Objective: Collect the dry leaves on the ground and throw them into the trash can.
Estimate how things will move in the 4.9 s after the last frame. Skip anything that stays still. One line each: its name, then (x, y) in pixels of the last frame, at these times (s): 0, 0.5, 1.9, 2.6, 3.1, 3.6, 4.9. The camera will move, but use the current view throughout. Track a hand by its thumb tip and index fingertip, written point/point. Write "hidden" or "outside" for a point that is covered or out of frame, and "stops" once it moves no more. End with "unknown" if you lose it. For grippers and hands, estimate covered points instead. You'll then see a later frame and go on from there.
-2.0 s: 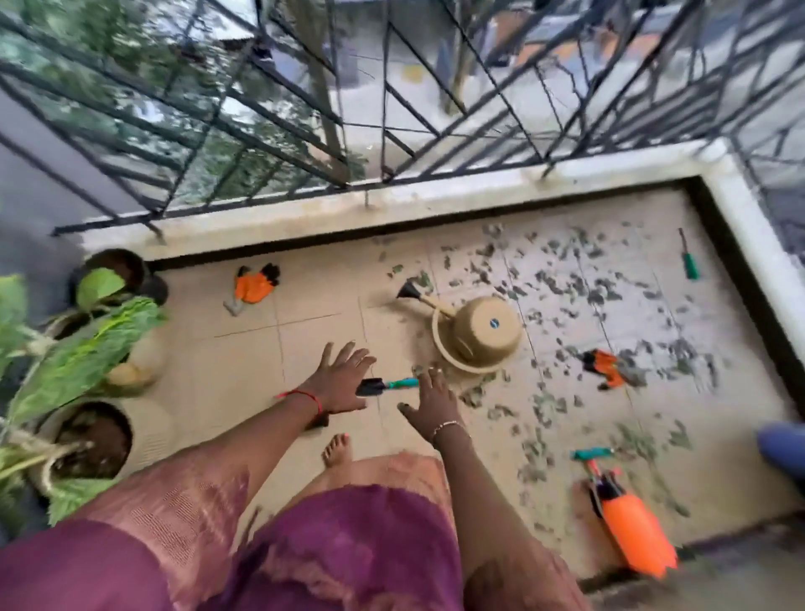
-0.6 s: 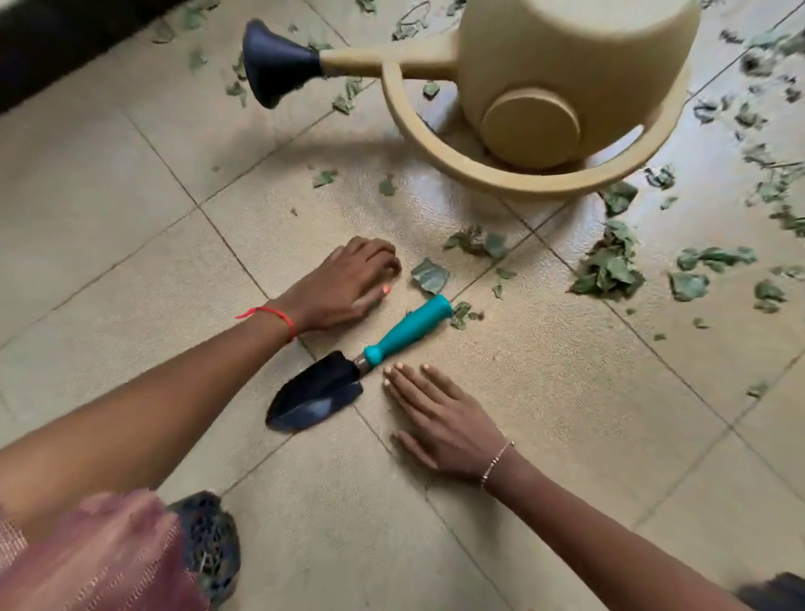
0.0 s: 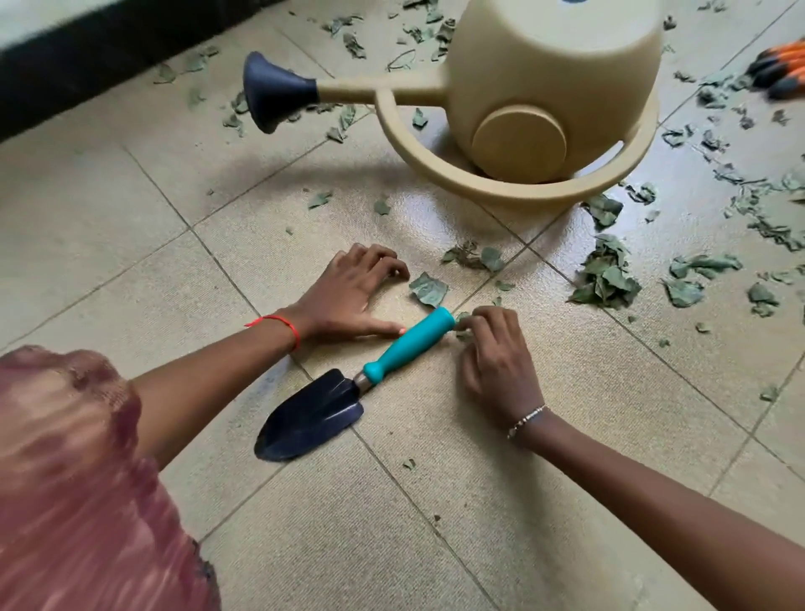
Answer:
small bunch of dry green leaves: (605, 276) (605, 276) (613, 266) (597, 285) (598, 282) (598, 285) (650, 344)
left hand: (409, 328)/(404, 267) (436, 285)/(432, 249) (517, 262)/(508, 236) (593, 274)/(567, 219) (605, 275)/(572, 215) (606, 276)/(573, 218) (694, 341)/(677, 298)
right hand: (468, 340)/(462, 324) (488, 289)/(507, 263) (562, 285)/(577, 259) (710, 267)/(774, 267) (648, 246)/(662, 221) (600, 201)/(595, 177) (698, 346)/(717, 322)

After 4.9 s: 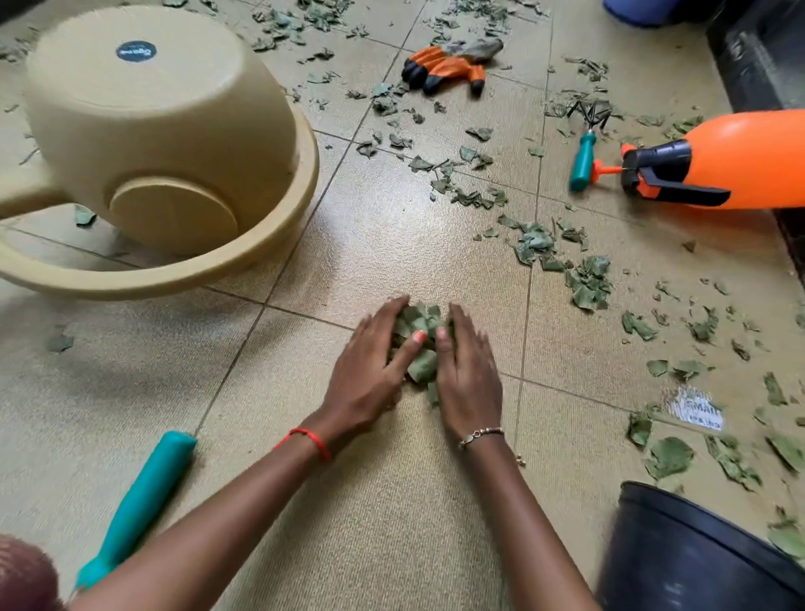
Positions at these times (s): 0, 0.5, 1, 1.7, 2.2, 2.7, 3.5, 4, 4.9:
small bunch of dry green leaves: (419, 340) (415, 361) (401, 336) (322, 353) (319, 355) (309, 350) (302, 359) (306, 366) (271, 369)
left hand: (426, 334)/(412, 292) (401, 316)/(405, 292) (415, 328)/(414, 310) (324, 309)/(342, 299) (327, 317)/(317, 302) (299, 307)/(289, 288) (298, 318)/(290, 302) (308, 319)/(315, 312) (267, 320)/(268, 312)
right hand: (440, 331)/(455, 297) (428, 339)/(433, 295) (384, 367)/(408, 313) (326, 337)/(318, 317) (331, 323)/(336, 262) (337, 395)/(342, 337) (390, 387)/(387, 367) (312, 378)/(300, 367) (351, 437)/(339, 419)

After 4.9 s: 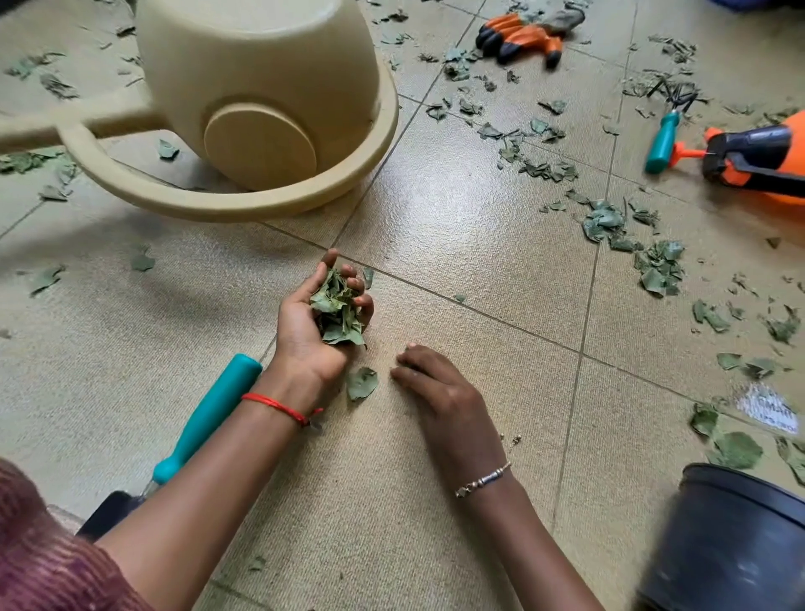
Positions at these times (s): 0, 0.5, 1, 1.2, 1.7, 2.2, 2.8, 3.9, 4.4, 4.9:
small bunch of dry green leaves: (337, 309) (334, 330) (318, 311) (313, 307) (319, 308) (331, 312) (358, 326) (381, 325) (434, 314) (604, 375)
left hand: (337, 262)/(341, 251) (342, 271)/(357, 260) (310, 273)/(323, 252) (307, 266)/(319, 246) (315, 267)/(325, 248) (329, 272)/(339, 252) (357, 287)/(368, 268) (390, 282)/(399, 266) (452, 276)/(455, 253) (614, 338)/(660, 340)
right hand: (406, 386)/(394, 368) (342, 302)/(327, 280) (400, 284)/(420, 251) (346, 308)/(340, 265) (415, 372)/(418, 338) (409, 426)/(391, 378) (447, 351)/(457, 335) (409, 420)/(408, 398) (471, 382)/(457, 367) (704, 354)/(697, 317)

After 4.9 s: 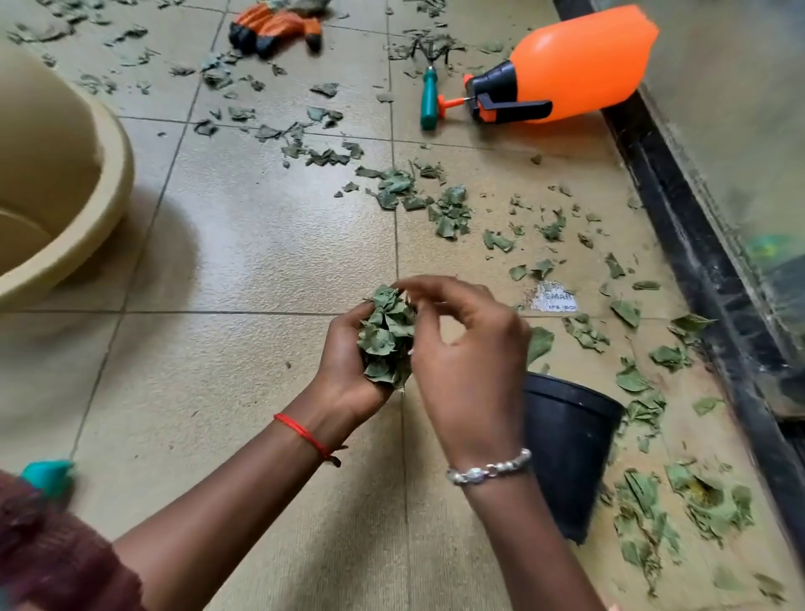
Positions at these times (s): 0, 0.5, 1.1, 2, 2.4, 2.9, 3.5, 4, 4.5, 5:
small bunch of dry green leaves: (387, 335) (462, 312) (482, 294) (481, 300) (486, 307) (474, 302) (474, 301) (466, 301) (455, 305) (466, 303)
loose pile of dry green leaves: (660, 485) (660, 485) (661, 415) (641, 418) (633, 413) (576, 368) (586, 369) (586, 362) (583, 359) (580, 348)
left hand: (391, 300)/(412, 291) (466, 280)/(492, 267) (493, 265)/(509, 253) (497, 275)/(504, 261) (503, 285)/(503, 265) (492, 277)/(496, 264) (484, 278)/(492, 262) (477, 273)/(490, 261) (456, 273)/(480, 264) (477, 275)/(485, 263)
right hand: (420, 299)/(397, 273) (704, 476)/(711, 443) (628, 415)/(677, 383) (703, 521)/(774, 580) (679, 428)/(741, 446) (627, 355)/(665, 353) (648, 315)/(687, 308) (635, 318)/(659, 304) (618, 320)/(638, 304) (553, 400)/(620, 339)

